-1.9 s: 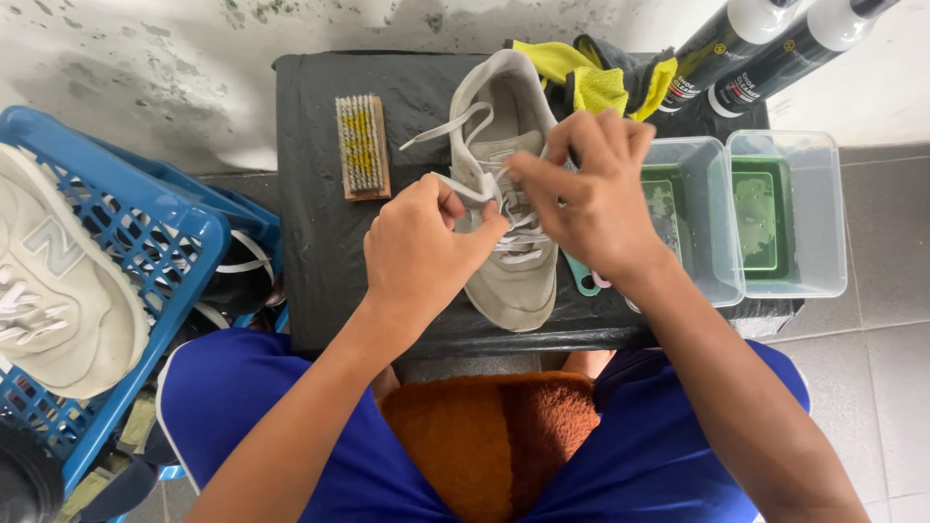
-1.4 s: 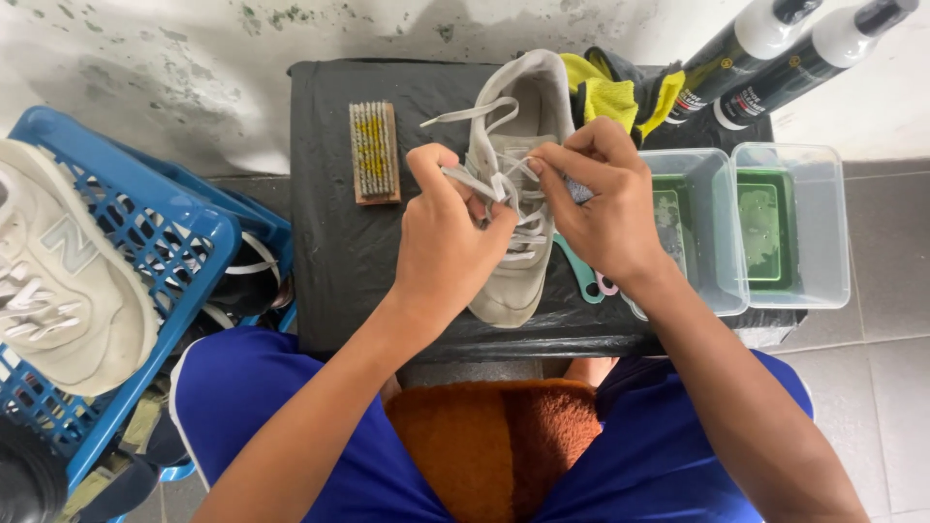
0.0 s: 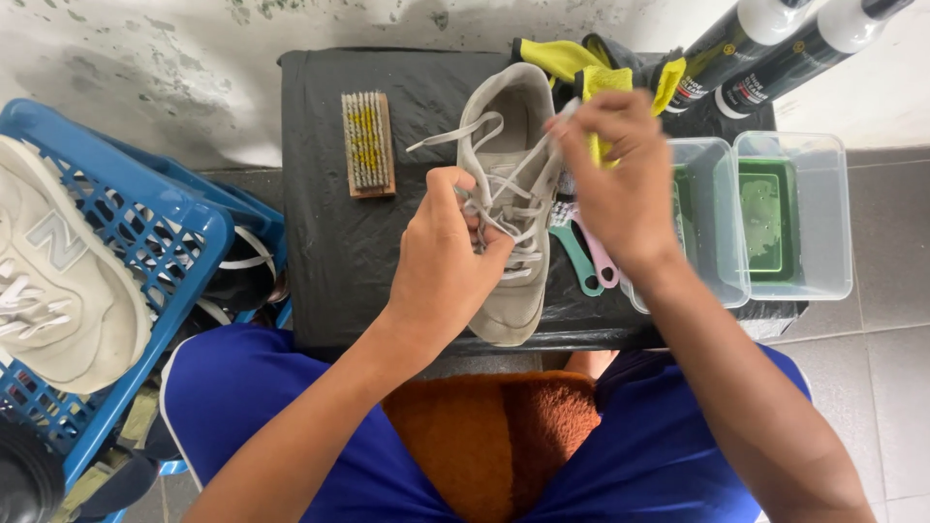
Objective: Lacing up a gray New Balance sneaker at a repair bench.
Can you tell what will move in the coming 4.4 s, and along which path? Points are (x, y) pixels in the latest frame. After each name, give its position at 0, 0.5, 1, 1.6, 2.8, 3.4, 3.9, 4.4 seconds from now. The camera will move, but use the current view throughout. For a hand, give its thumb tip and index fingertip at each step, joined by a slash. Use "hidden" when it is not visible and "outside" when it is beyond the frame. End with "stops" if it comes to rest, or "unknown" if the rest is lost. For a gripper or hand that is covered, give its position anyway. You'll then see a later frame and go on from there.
left hand: (489, 236)/(471, 193) (492, 232)/(473, 195) (492, 245)/(475, 202) (474, 217)/(478, 217) (488, 228)/(480, 207) (491, 238)/(477, 199) (494, 235)/(495, 169) (488, 233)/(487, 190)
right hand: (557, 128)/(552, 136) (491, 194)/(501, 191) (523, 142)/(523, 156) (498, 234)/(498, 224) (494, 191)/(503, 203) (513, 164)/(511, 181) (529, 194)/(541, 186) (522, 195)/(521, 170)

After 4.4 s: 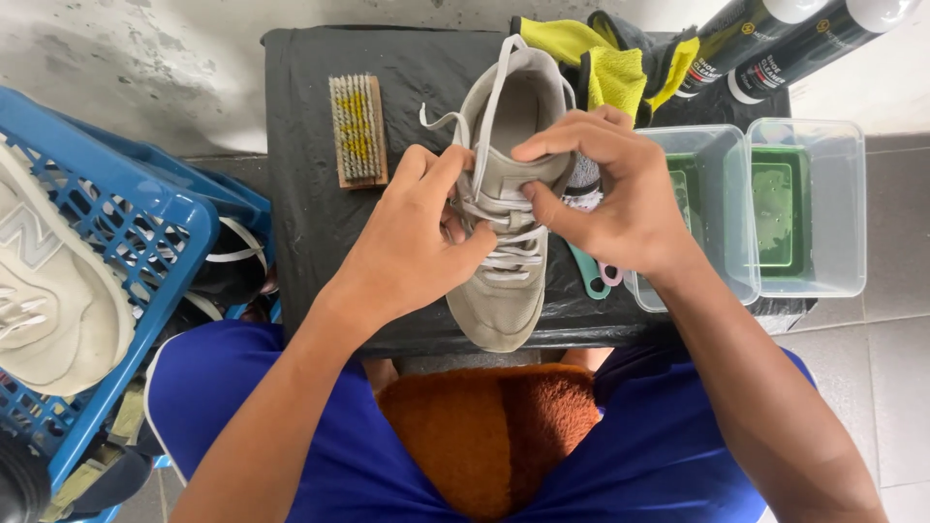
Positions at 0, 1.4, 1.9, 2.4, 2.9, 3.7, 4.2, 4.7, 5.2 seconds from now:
white shoelace: (491, 203) (511, 201) (508, 199) (516, 194) (533, 201) (527, 189) (532, 191) (528, 196) (541, 211)
left hand: (485, 228)/(485, 181) (499, 165)/(487, 171) (483, 130)/(512, 140) (539, 206)/(546, 154) (533, 198)/(520, 194) (441, 139)/(445, 101) (423, 124)/(422, 111) (493, 154)/(469, 183) (544, 181)/(558, 168)
right hand: (521, 187)/(521, 161) (575, 152)/(575, 156) (615, 105)/(629, 132) (594, 153)/(583, 155) (565, 164)/(542, 190) (748, 72)/(717, 89) (825, 51)/(796, 56) (591, 186)/(590, 216) (578, 185)/(575, 192)

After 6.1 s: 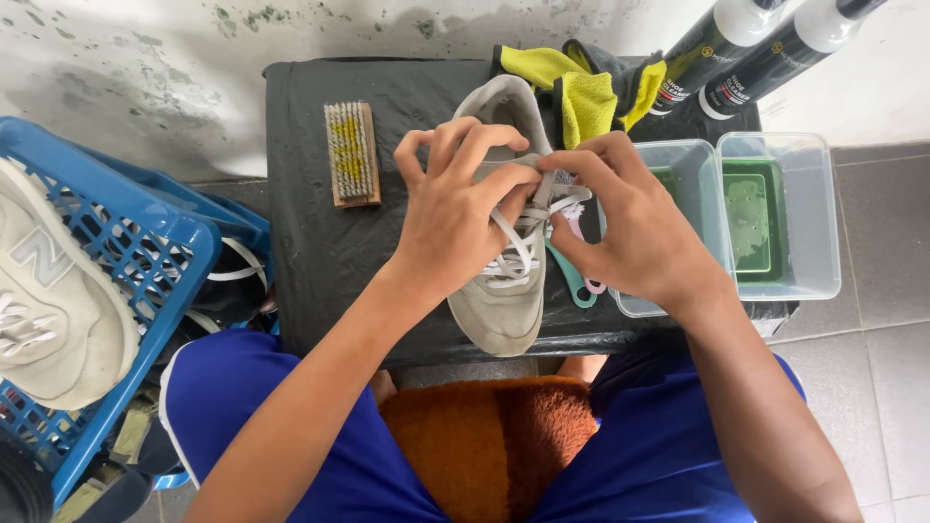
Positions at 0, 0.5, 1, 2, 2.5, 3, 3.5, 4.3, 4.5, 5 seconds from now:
white shoelace: (526, 218) (511, 207) (526, 213) (501, 201) (490, 209) (481, 212) (476, 222) (485, 218) (484, 213) (490, 223)
left hand: (521, 175)/(529, 186) (468, 130)/(473, 133) (520, 171)/(525, 169) (427, 113)/(396, 93) (457, 169)/(454, 169) (440, 189)/(446, 176) (446, 194)/(451, 188) (460, 200)/(464, 184) (477, 202)/(466, 178) (485, 230)/(483, 169)
right hand: (556, 214)/(545, 162) (557, 228)/(549, 168) (545, 236)/(535, 166) (538, 235)/(548, 168) (498, 235)/(522, 168) (469, 231)/(489, 189) (461, 242)/(481, 198) (502, 192)/(489, 183) (484, 192)/(476, 173) (495, 185)/(498, 186)

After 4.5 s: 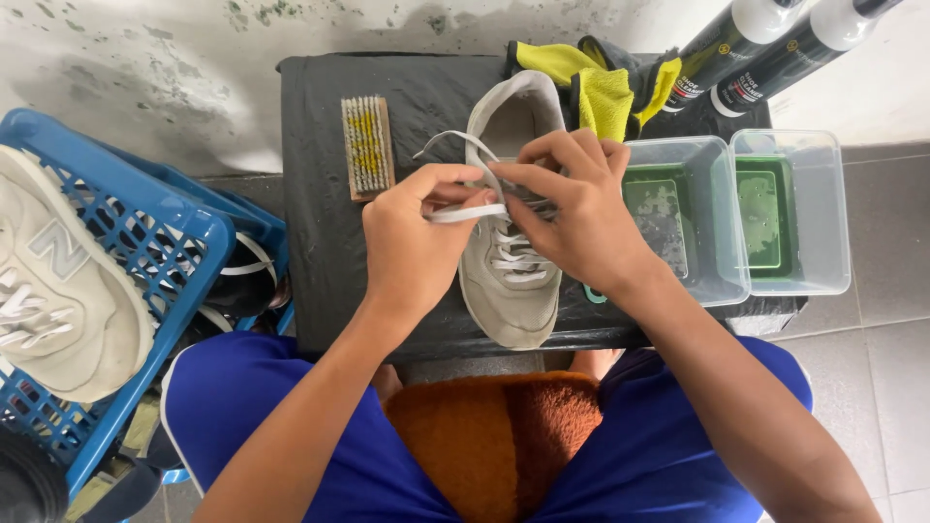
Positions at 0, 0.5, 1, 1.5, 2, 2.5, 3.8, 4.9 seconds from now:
white shoelace: (498, 211) (504, 221) (520, 207) (511, 212) (521, 207) (526, 211) (520, 212) (514, 203)
left hand: (493, 200)/(482, 176) (500, 228)/(499, 167) (511, 195)/(487, 184) (500, 167)/(491, 173) (495, 151)/(496, 160) (492, 133)/(491, 143) (504, 194)/(478, 185) (506, 176)/(478, 137)
right hand: (498, 190)/(492, 171) (510, 183)/(513, 184) (633, 77)/(640, 86) (527, 183)/(538, 186) (566, 135)/(566, 138) (586, 91)/(585, 119) (535, 194)/(527, 154) (586, 149)/(577, 141)

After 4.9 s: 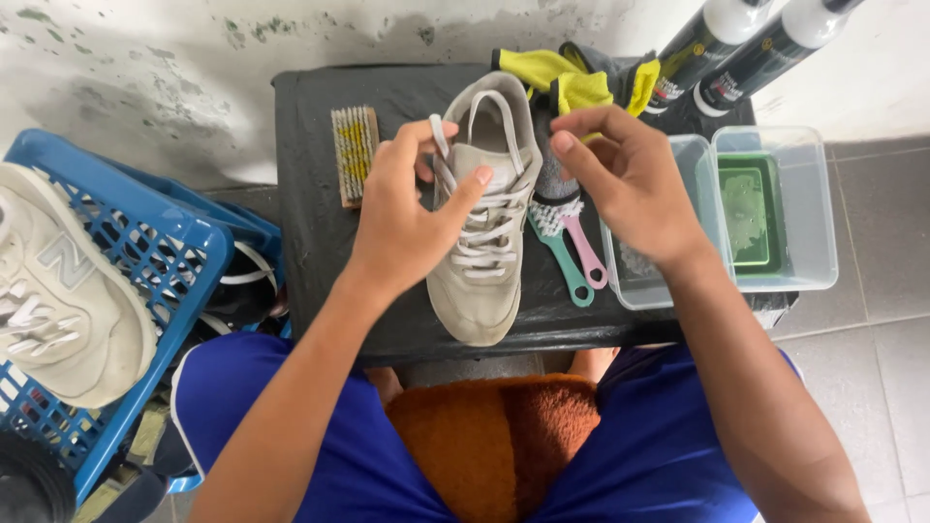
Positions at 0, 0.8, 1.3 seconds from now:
gray New Balance sneaker: (482, 209) (490, 212) (505, 218)
white shoelace: (491, 200) (493, 238) (511, 224)
left hand: (482, 174)/(455, 139) (527, 136)/(496, 142) (535, 151)/(513, 143)
right hand: (557, 146)/(550, 139) (591, 188)/(593, 159) (598, 171)/(600, 157)

